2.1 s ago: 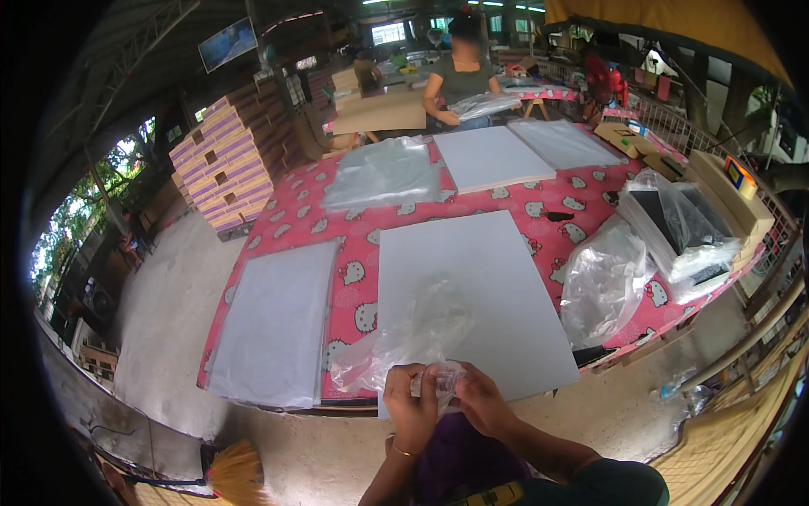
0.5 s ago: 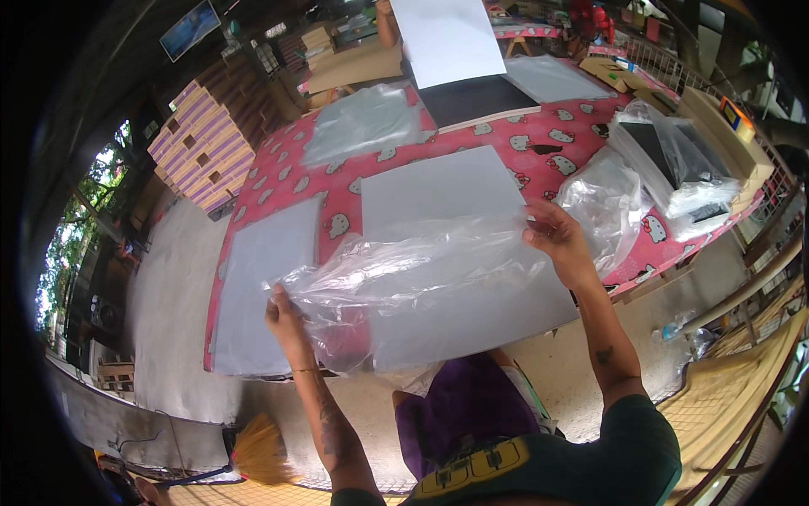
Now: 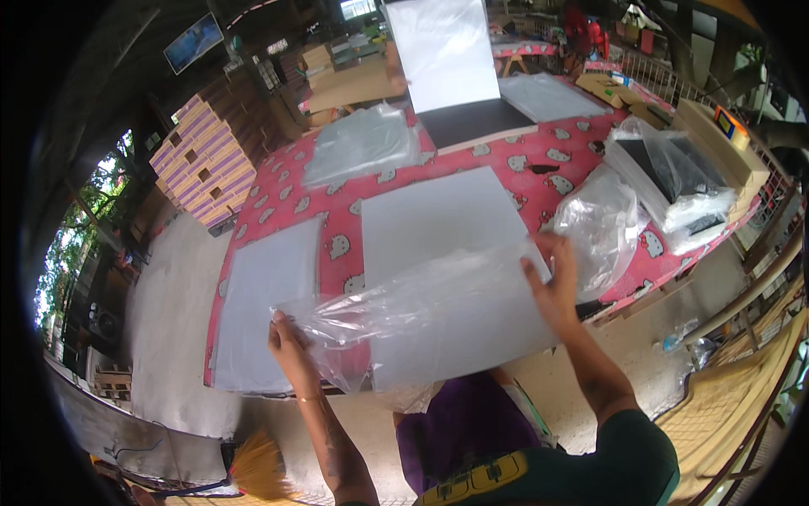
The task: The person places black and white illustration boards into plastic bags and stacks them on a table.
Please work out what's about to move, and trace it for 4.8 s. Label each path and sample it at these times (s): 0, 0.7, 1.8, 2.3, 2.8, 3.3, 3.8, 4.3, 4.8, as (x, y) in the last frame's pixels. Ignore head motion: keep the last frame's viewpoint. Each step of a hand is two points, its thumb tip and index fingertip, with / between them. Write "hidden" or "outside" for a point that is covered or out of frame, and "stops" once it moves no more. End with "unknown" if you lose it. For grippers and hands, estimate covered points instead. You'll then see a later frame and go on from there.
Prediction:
clear plastic bag: (411, 310) (455, 303) (446, 346) (431, 293) (433, 303) (416, 382) (423, 366) (410, 360) (421, 359)
left hand: (282, 312)/(298, 318) (398, 348)/(397, 350) (413, 384)/(418, 361) (342, 352)/(335, 317) (329, 376)/(323, 375) (327, 377)/(330, 367) (321, 382)/(322, 369) (296, 376)/(301, 354) (297, 356)/(306, 342)
right hand: (516, 270)/(521, 248) (440, 353)/(433, 332) (467, 348)/(458, 335) (526, 257)/(522, 259) (555, 280)/(553, 275) (522, 358)/(507, 336) (544, 299)/(524, 301) (530, 336)/(518, 339) (558, 312)/(561, 328)

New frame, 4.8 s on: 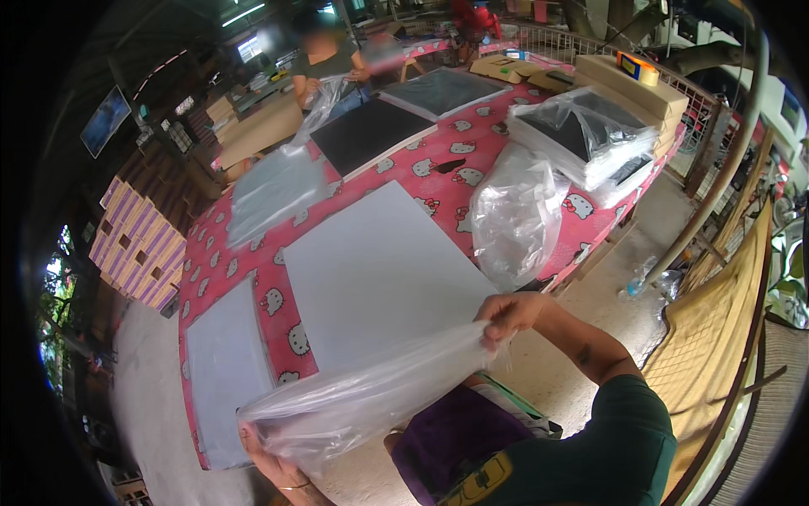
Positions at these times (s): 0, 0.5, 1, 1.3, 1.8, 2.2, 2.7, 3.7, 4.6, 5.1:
clear plastic bag: (369, 395) (425, 383) (443, 396) (443, 393) (334, 327) (267, 170) (279, 149) (291, 156) (304, 172) (301, 153)
black and white illustration board: (383, 285) (383, 285) (396, 303) (404, 314) (348, 285) (302, 194) (301, 160) (306, 165) (311, 173) (308, 154)
left hand: (261, 423)/(265, 407) (330, 449)/(319, 429) (366, 453)/(344, 429) (349, 450)/(329, 429) (218, 392)/(211, 370) (136, 282)/(137, 261) (218, 269)/(220, 260) (234, 283)/(234, 275) (283, 316)/(284, 309) (264, 306)/(265, 298)
right hand: (490, 310)/(499, 323) (512, 322)/(499, 304) (535, 334)/(517, 303) (535, 321)/(523, 302) (501, 203)/(484, 187) (471, 76)/(449, 71) (452, 140)/(441, 138) (444, 168)/(450, 184) (458, 212)/(456, 218) (446, 185)/(442, 178)

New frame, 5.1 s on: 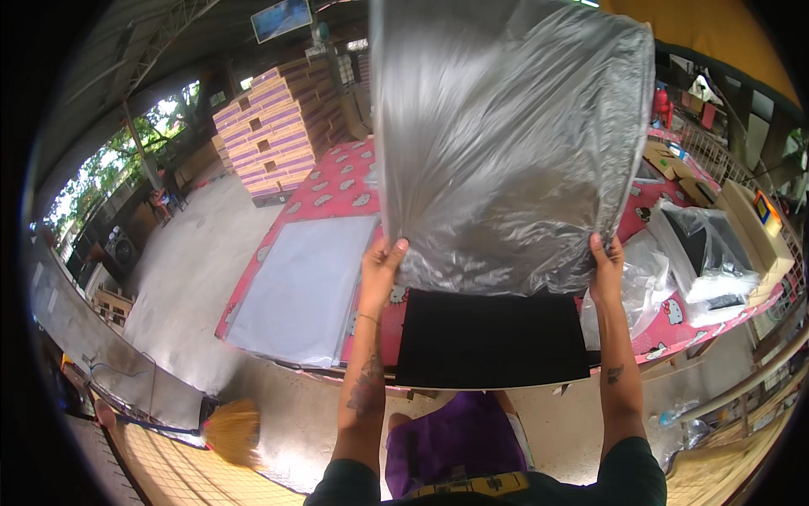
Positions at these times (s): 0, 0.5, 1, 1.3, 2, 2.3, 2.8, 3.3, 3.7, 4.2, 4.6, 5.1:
clear plastic bag: (506, 145) (475, 141) (322, 195) (275, 266) (304, 289) stops
black and white illustration board: (506, 149) (475, 141) (322, 197) (276, 269) (304, 291) stops
clear plastic bag: hidden hidden hidden (620, 286) (625, 289) (631, 290) (538, 277) (441, 277) (467, 276) (452, 301) (454, 319) (449, 322)
crumpled pile of plastic bags: (632, 286) (632, 286) (632, 286) (632, 286) (620, 294) (627, 296) (604, 291) (595, 272) stops
left hand: (401, 243)/(404, 238) (397, 237)/(393, 224) (254, 284)/(252, 282) (233, 329)/(228, 326) (251, 337)/(247, 348) (283, 303)/(263, 296) (479, 256)/(480, 252) (375, 262)/(375, 249) (441, 280)/(431, 257) (414, 279)/(419, 286) (416, 286)/(412, 288) (397, 303)/(397, 304)
right hand: (597, 235)/(595, 228) (547, 229)/(542, 223) (548, 310)/(548, 303) (609, 311)/(612, 304) (645, 281)/(644, 282) (656, 247)/(658, 243) (568, 317)/(573, 280) (559, 294)/(563, 269) (476, 299)/(470, 280) (493, 295)/(491, 270) (505, 312)/(509, 286) (517, 326)/(514, 301)

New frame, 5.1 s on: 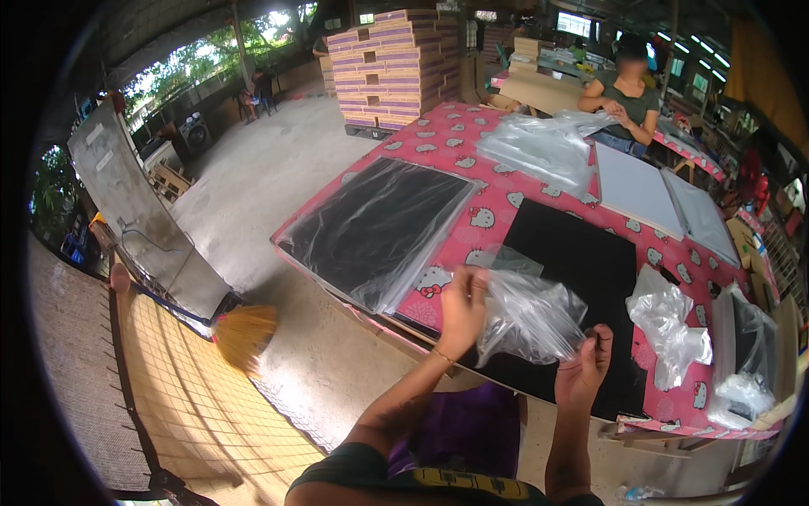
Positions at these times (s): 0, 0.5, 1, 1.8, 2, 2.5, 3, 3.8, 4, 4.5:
clear plastic bag: (528, 316) (545, 334) (587, 310) (527, 355) (579, 362) (569, 353) (537, 375) (522, 407) (534, 399) (587, 321)
black and white illustration board: (562, 291) (562, 291) (562, 291) (562, 291) (562, 291) (562, 291) (562, 291) (572, 313) stops
left hand: (483, 277)/(482, 278) (470, 311)/(482, 307) (497, 312)/(511, 309) (435, 322)/(450, 315) (442, 343)/(458, 336) (454, 351)/(461, 349) (418, 346)/(440, 328) (428, 380)/(442, 346) (418, 369)/(431, 343) (377, 244)/(371, 219)
right hand: (588, 346)/(594, 321) (632, 376)/(631, 350) (653, 318)/(660, 320) (610, 407)/(604, 383) (650, 386)/(648, 365) (661, 350)/(646, 345) (631, 416)/(626, 410) (603, 439)/(621, 411) (614, 427)/(620, 414) (713, 340)/(713, 317)

